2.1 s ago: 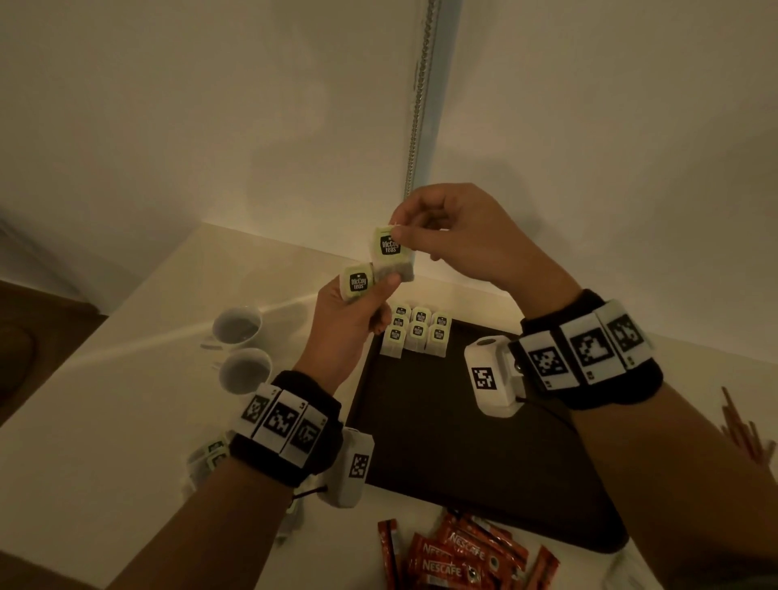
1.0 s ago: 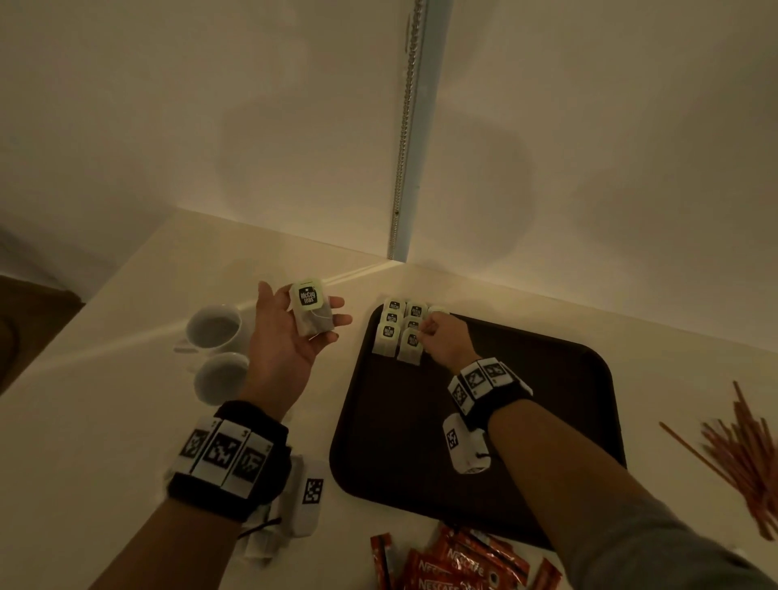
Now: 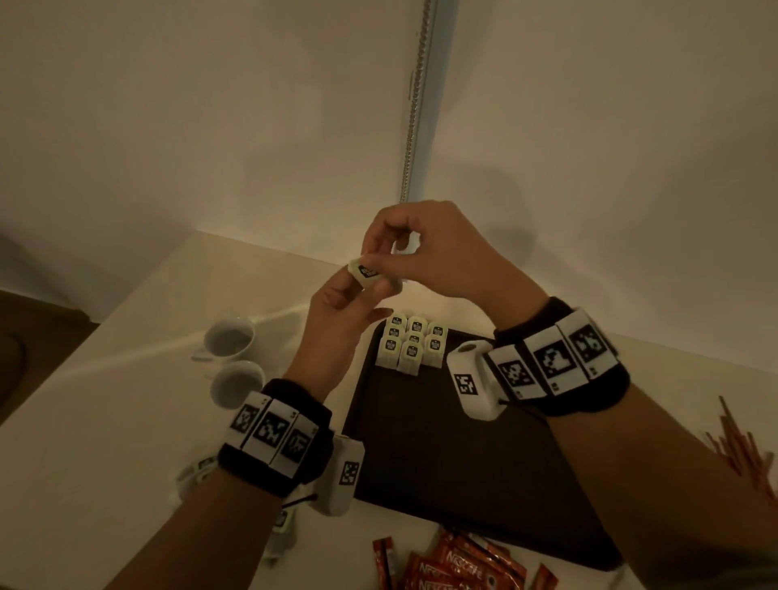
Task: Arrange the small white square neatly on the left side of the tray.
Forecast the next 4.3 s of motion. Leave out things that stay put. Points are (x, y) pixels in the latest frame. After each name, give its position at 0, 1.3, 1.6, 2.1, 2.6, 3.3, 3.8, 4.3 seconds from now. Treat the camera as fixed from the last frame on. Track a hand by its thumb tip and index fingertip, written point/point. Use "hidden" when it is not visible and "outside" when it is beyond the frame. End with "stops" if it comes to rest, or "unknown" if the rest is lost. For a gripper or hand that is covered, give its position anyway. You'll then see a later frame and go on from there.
white tea bag with dark label: (370, 273) (402, 274) (405, 280) (436, 368) (432, 363) stops
white tea bag with dark label: hidden hidden hidden hidden (277, 423) (288, 421) (272, 430) (259, 432)
left hand: (393, 281)/(395, 268) (419, 294)/(420, 279) (409, 301)/(421, 289) (329, 418)/(331, 402) outside/(233, 581) outside outside outside
right hand: (363, 257)/(364, 254) (402, 247)/(406, 245) (406, 254)/(409, 252) (446, 357)/(444, 352) (441, 352)/(440, 351) (293, 425)/(292, 405) (279, 436)/(282, 423) (252, 518)/(237, 478)

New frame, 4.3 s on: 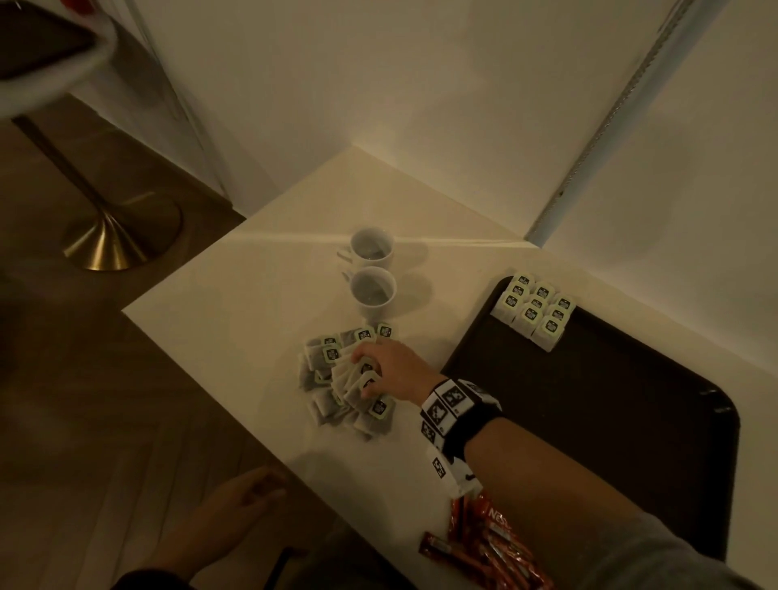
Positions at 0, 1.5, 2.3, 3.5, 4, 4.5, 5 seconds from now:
white tea bag with dark label: hidden (528, 270) (638, 196) (629, 218) (615, 233) (507, 327) (505, 316)
white tea bag with dark label: hidden hidden (545, 227) (546, 238) (511, 247) (476, 252) (474, 249)
left hand: (281, 497)/(290, 487) (545, 266)/(557, 274) (610, 241)/(589, 230) (591, 247)/(594, 244) (544, 245)/(551, 250) (461, 208)/(500, 252) (453, 210)/(498, 258)
right hand: (364, 397)/(357, 362) (524, 268)/(528, 243) (634, 161)/(630, 157) (616, 195)/(615, 187) (624, 215)/(618, 211) (519, 320)/(519, 317) (517, 305)/(517, 303)

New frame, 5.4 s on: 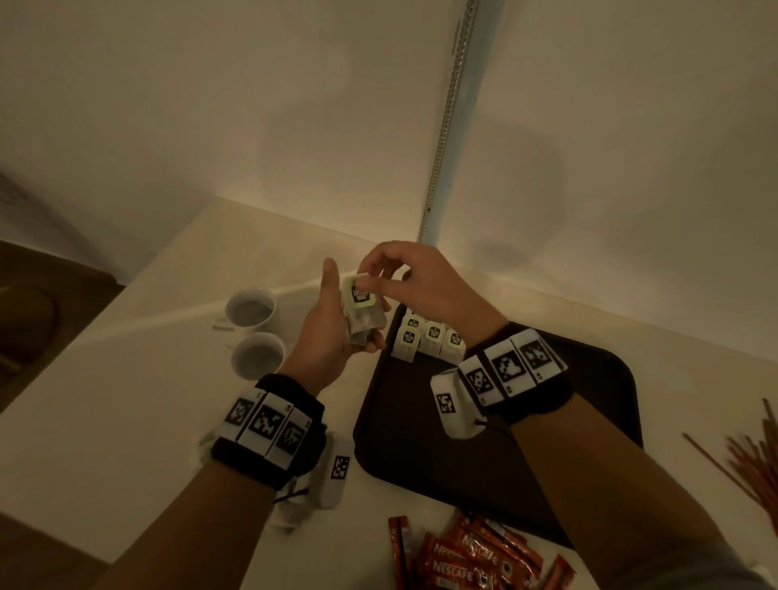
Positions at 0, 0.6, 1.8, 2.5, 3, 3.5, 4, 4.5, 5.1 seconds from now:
white tea bag with dark label: (362, 304) (394, 261) (409, 253) (407, 268) (418, 264) (431, 368) (428, 352) stops
white tea bag with dark label: hidden (362, 285) (368, 301) (377, 301) (375, 300) (333, 321) (335, 321) (373, 314) (390, 311)
left hand: (332, 259)/(388, 301) (420, 272)/(418, 278) (411, 292)/(407, 283) (421, 285)/(431, 280) (424, 287)/(420, 279) (308, 271)/(357, 297) (305, 282)/(364, 307) (344, 263)/(408, 289) (351, 259)/(425, 287)
right hand: (359, 281)/(361, 274) (383, 220)/(386, 221) (403, 244)/(403, 238) (390, 233)/(393, 234) (412, 226)/(418, 227) (443, 354)/(442, 350) (439, 339)/(440, 337) (369, 298)/(377, 286) (382, 310)/(381, 280)

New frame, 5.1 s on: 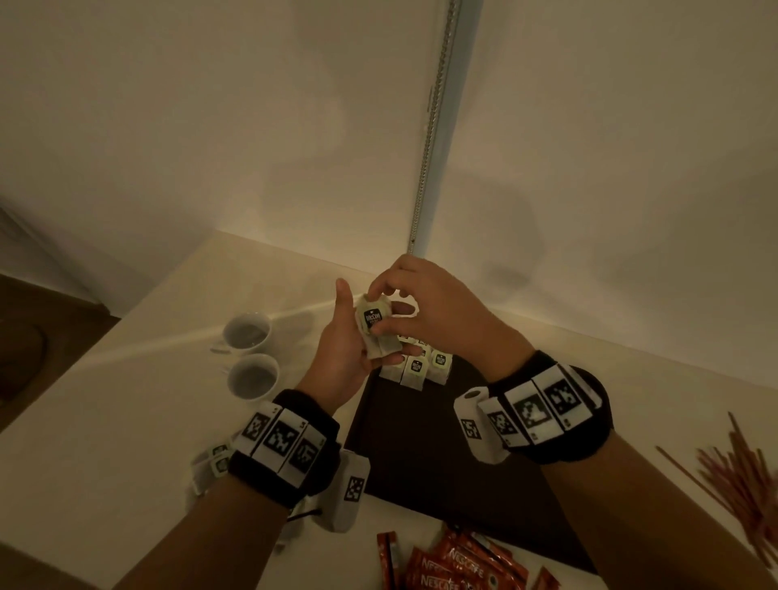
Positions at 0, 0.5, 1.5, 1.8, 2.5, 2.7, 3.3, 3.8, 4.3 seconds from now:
white tea bag with dark label: (377, 326) (387, 320) (408, 266) (413, 290) (415, 277) (418, 268) (441, 330) (438, 383) (436, 378)
white tea bag with dark label: hidden (363, 309) (367, 301) (370, 293) (375, 297) (379, 295) (342, 327) (336, 322) (355, 329)
left hand: (343, 280)/(408, 305) (356, 274)/(410, 288) (420, 294)/(423, 290) (424, 278)/(419, 275) (424, 291)/(429, 285) (428, 296)/(430, 282) (355, 318)/(362, 315) (323, 285)/(358, 291) (312, 282)/(378, 298)
right hand: (370, 324)/(369, 299) (380, 309)/(386, 296) (397, 232)/(405, 232) (387, 260)/(393, 242) (402, 249)/(402, 246) (411, 244)/(413, 241) (449, 318)/(442, 313) (447, 371)/(447, 369) (419, 310)/(422, 310)

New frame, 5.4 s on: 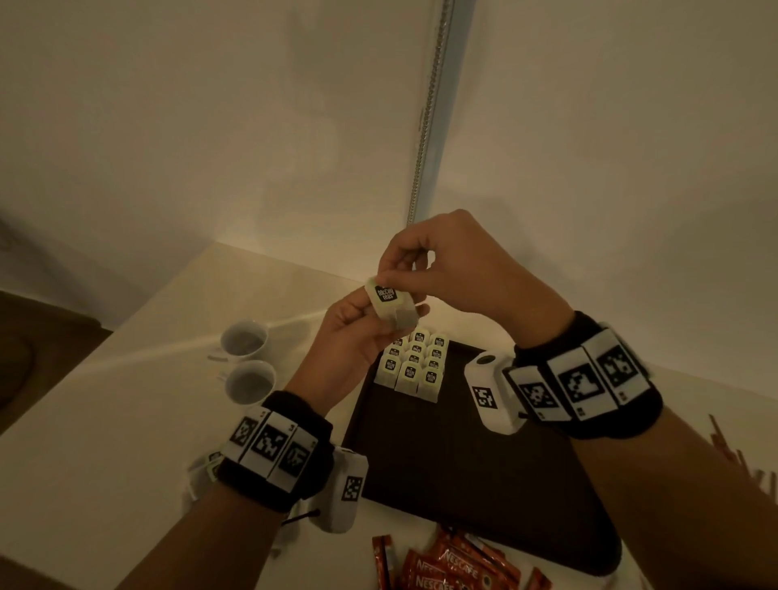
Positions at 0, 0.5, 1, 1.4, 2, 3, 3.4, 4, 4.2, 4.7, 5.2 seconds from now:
white tea bag with dark label: (391, 302) (395, 301) (399, 294) (402, 341) (389, 381) stops
white tea bag with dark label: hidden hidden hidden hidden hidden (269, 488) (293, 460) (332, 430) (334, 420) (332, 418) (365, 371)
small bunch of white tea bags: hidden hidden hidden hidden (237, 521) (237, 521) (264, 528) (291, 478) (282, 457) (318, 400) (344, 358)
left hand: (396, 318)/(411, 289) (401, 313)/(415, 291) (414, 310)/(419, 287) (374, 379)/(365, 354) (209, 533)/(223, 523) outside/(197, 575) (269, 535)/(264, 516) (292, 497)/(278, 489) (287, 470)/(284, 459) (323, 391)/(358, 385) (345, 330)/(378, 331)
right hand: (375, 276)/(378, 274) (384, 274)/(386, 273) (400, 266)/(402, 263) (408, 325)/(406, 323) (399, 374)/(399, 371) (258, 501)/(284, 445) (287, 468)/(300, 443) (327, 433)/(337, 412) (331, 424)/(339, 400) (330, 422)/(330, 379) (362, 376)/(367, 351)

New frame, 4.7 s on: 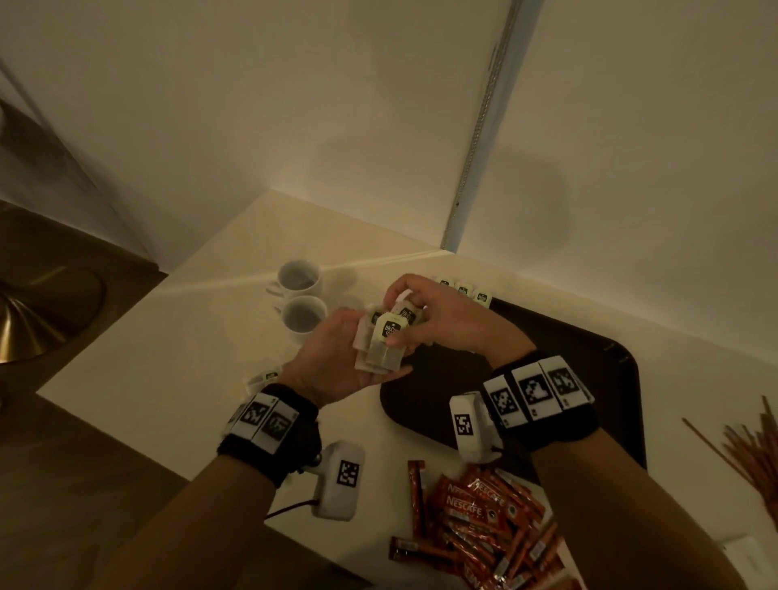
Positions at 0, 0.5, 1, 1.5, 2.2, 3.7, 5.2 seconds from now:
white tea bag with dark label: (387, 339) (419, 303) (432, 274) (465, 227) (468, 220) (449, 336) (461, 311)
white tea bag with dark label: hidden hidden hidden (434, 256) (429, 252) (376, 283) (461, 223)
small bunch of white tea bags: (368, 331) (393, 297) (408, 307) (418, 261) (410, 256) (370, 316) (422, 246)
left hand: (381, 314)/(411, 314) (401, 263)/(432, 268) (421, 252)/(449, 268) (475, 258)/(473, 253) (466, 247)/(464, 244) (353, 246)/(399, 273) (471, 244)/(472, 239)
right hand: (386, 342)/(386, 305) (415, 307)/(420, 285) (440, 255)/(434, 253) (456, 210)/(458, 211) (475, 206)/(479, 197) (456, 324)/(457, 324) (440, 197)/(442, 190)

